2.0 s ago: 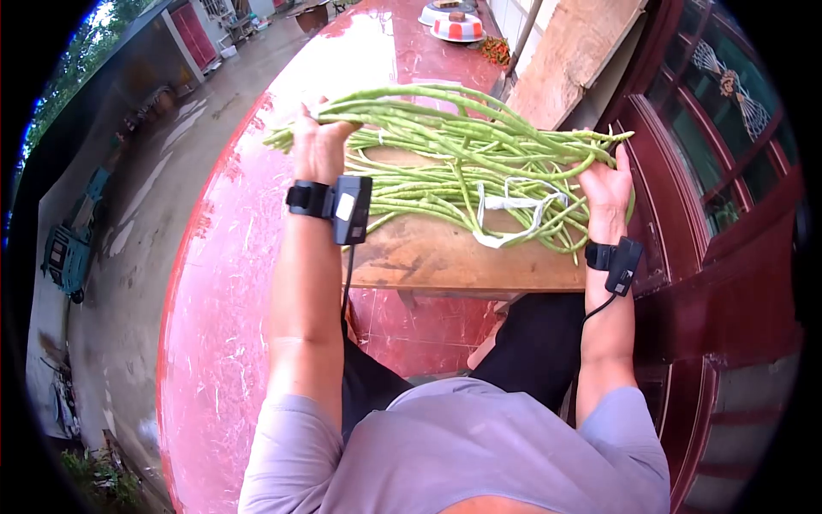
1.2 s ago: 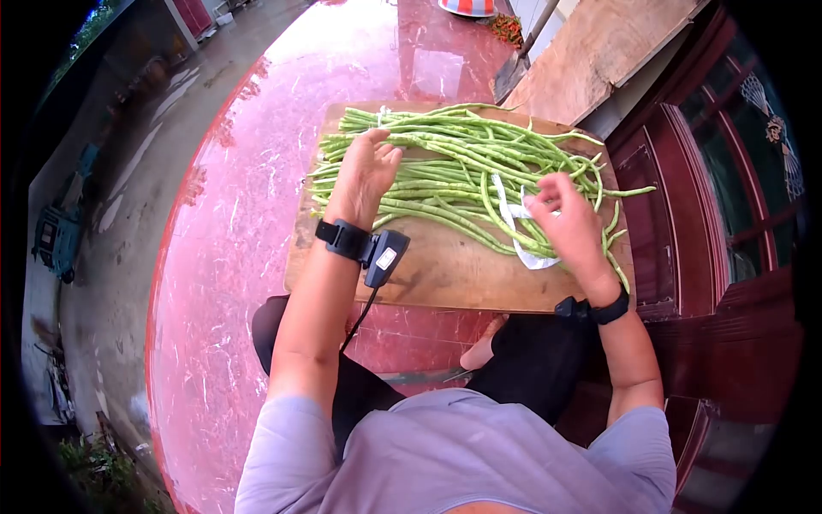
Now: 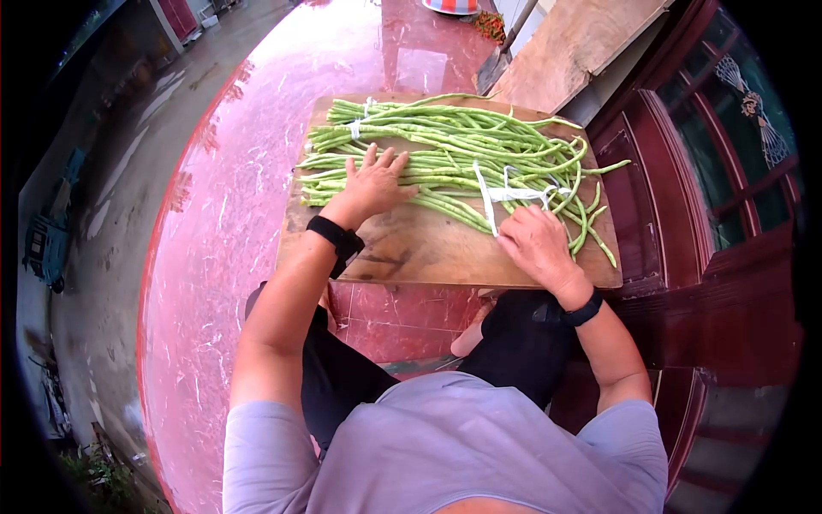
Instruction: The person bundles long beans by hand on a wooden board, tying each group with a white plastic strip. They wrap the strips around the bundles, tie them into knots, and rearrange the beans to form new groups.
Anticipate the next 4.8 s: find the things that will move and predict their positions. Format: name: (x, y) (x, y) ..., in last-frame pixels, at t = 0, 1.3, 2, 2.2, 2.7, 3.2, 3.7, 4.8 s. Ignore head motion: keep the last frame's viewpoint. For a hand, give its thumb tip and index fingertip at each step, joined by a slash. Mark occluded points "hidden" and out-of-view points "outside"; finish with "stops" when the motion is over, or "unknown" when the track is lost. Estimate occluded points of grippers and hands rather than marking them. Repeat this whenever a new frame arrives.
wide white plastic strip: (498, 212) (396, 217) (434, 233) (523, 180) (628, 130) (570, 192) stops
thin white plastic strip: (533, 189) (533, 189) (682, 169) (534, 274) (647, 207) (554, 160) stops
bunch of long green beans: (430, 200) (430, 200) (430, 200) (430, 200) (430, 200) (430, 200) (427, 205) (409, 213)
left hand: (413, 188)/(403, 156) (259, 231)/(279, 232) (385, 257)/(428, 287) (525, 227)/(561, 262) (369, 208)/(377, 210) (385, 225)/(395, 221) (343, 219)/(350, 216) (293, 219)/(332, 196)
right hand: (501, 235)/(511, 234) (599, 172)/(604, 162) (698, 135)/(680, 123) (556, 243)/(523, 242) (659, 119)/(656, 116) (423, 224)/(416, 205) (398, 229)/(399, 215) (389, 255)/(389, 238)

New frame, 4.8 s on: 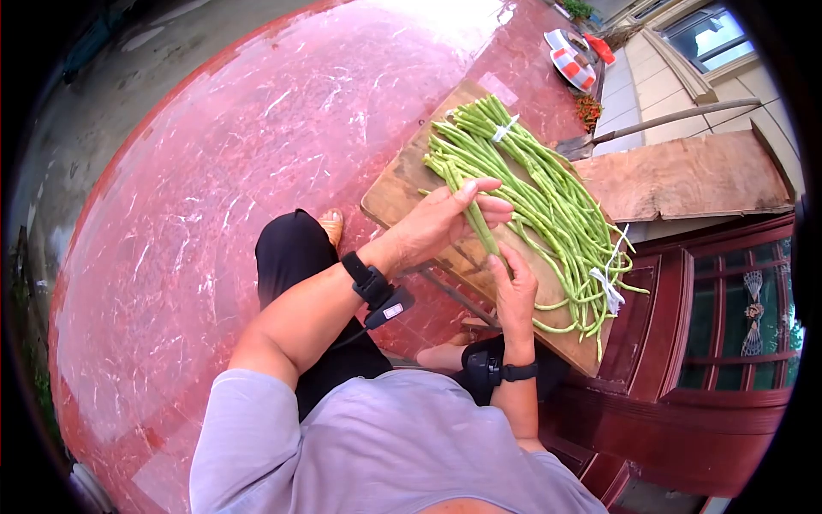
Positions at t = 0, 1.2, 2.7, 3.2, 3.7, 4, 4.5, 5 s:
wide white plastic strip: (608, 290) (608, 290) (606, 275) (631, 283) (648, 234) (601, 239) stops
thin white plastic strip: (613, 263) (613, 263) (616, 256) (611, 307) (624, 288) (609, 283) stops
bunch of long green beans: (480, 226) (530, 269) (526, 261) (514, 257) (508, 251) (504, 239) (475, 233) (481, 227)
left hand: (472, 181)/(500, 186) (445, 191)/(452, 192) (419, 176)/(431, 189) (399, 168)/(411, 180) (401, 168)/(416, 181) (408, 172)/(423, 184) (429, 173)/(446, 177) (434, 170)/(453, 180)
right hand: (492, 260)/(494, 245) (538, 274)/(545, 261) (607, 293)/(607, 288) (621, 304)/(625, 286) (644, 262)/(647, 241) (508, 230)/(508, 212) (501, 223)/(508, 218) (474, 240)/(482, 230)

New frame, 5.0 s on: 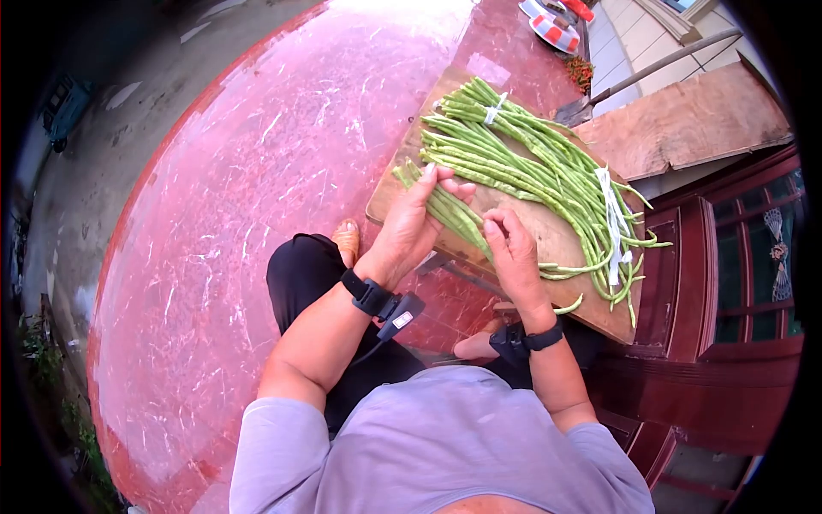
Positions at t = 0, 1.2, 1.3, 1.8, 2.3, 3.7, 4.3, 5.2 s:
bunch of long green beans: (465, 224) (470, 222) (470, 221) (460, 222) (475, 215) (487, 229) (475, 229) (473, 226)
left hand: (427, 167)/(448, 173) (405, 168)/(422, 177) (407, 168)/(426, 175) (419, 170)/(428, 168) (441, 163)/(457, 152) (421, 163)/(430, 184) (427, 170)/(434, 181) (438, 173)/(448, 173)
right hand: (482, 229)/(488, 217) (579, 271)/(575, 240) (564, 253)/(561, 223) (489, 197)/(492, 183) (483, 202)/(485, 192) (633, 245)/(642, 242) (524, 203)/(520, 178) (512, 202)/(521, 184)

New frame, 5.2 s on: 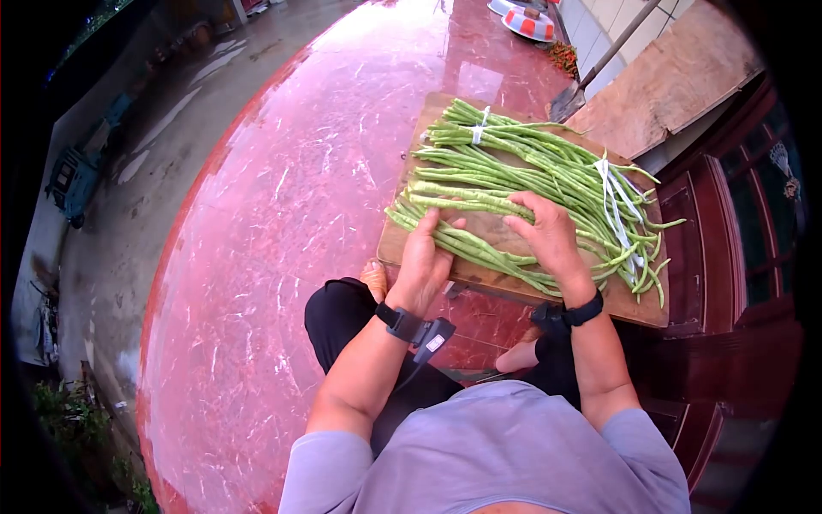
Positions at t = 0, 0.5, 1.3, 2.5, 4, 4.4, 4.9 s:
left hand: (434, 207)/(445, 204) (434, 201)/(444, 186) (439, 208)/(444, 206) (436, 200)/(456, 200) (462, 202)/(468, 194) (447, 203)/(452, 210) (451, 204)/(451, 209)
right hand: (509, 219)/(515, 198) (494, 234)/(499, 223) (500, 232)/(499, 221) (496, 234)/(499, 225) (477, 255)/(479, 220) (490, 226)/(498, 199) (505, 185)/(507, 168)

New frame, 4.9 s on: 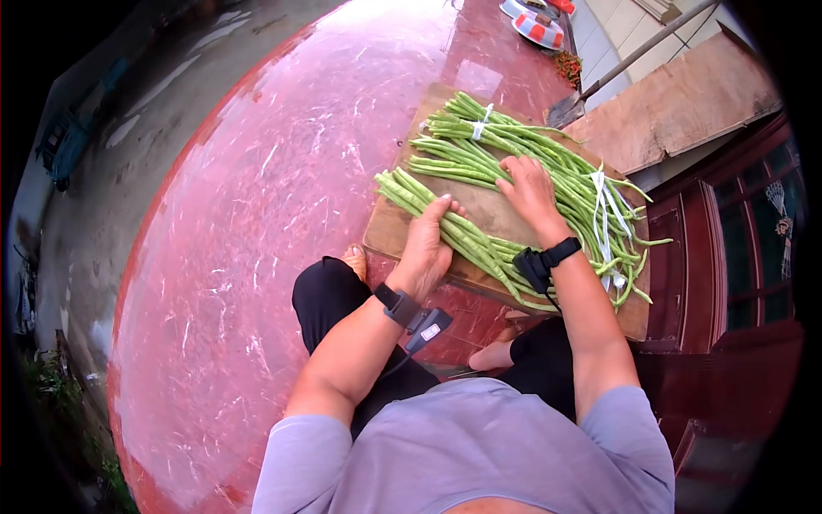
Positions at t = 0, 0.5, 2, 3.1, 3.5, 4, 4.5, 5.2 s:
bunch of long green beans: (475, 243) (476, 245) (471, 245) (472, 243) (473, 236) (478, 235) (507, 251) (498, 242)
left hand: (447, 196)/(446, 201) (447, 198)/(448, 200) (453, 197)/(453, 202) (449, 196)/(457, 198) (448, 189)/(472, 186) (445, 189)/(456, 192) (437, 185)/(438, 194) (459, 181)/(470, 182)
right hand: (501, 184)/(505, 167) (489, 195)/(491, 189) (492, 194)/(488, 179) (515, 164)/(514, 159) (493, 212)/(489, 201) (491, 234)/(491, 220) (586, 268)/(590, 256) (593, 237)/(600, 239)

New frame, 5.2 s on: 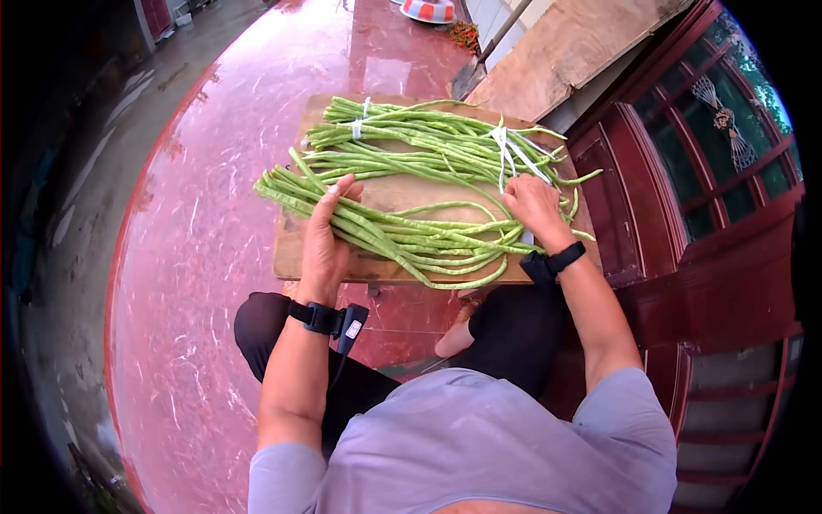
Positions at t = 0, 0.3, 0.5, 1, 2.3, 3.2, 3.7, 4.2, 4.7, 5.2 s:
thin white plastic strip: (528, 231) (539, 138) (467, 110) (349, 150) (284, 239) (311, 209) (339, 190) (349, 188) (350, 185) (333, 192)
bunch of long green beans: (392, 234) (387, 232) (380, 233) (370, 232) (362, 238) (368, 242) (370, 238) (374, 231) (380, 237) (377, 238)
left hand: (333, 189)/(347, 185) (337, 186)/(347, 189) (345, 189)/(342, 167) (350, 191)/(357, 176) (349, 206)/(352, 196) (336, 192)/(341, 183) (330, 187)/(336, 187) (328, 186)/(310, 186) (344, 199)/(338, 188) (315, 193)/(309, 192)
right hand: (505, 194)/(514, 194) (539, 117)/(531, 121) (482, 111)/(483, 117) (392, 151)/(390, 159) (289, 196)/(282, 208) (327, 174)/(327, 174) (379, 198)/(365, 187) (371, 169)/(372, 185) (352, 169)/(346, 181) (362, 190)/(349, 173)

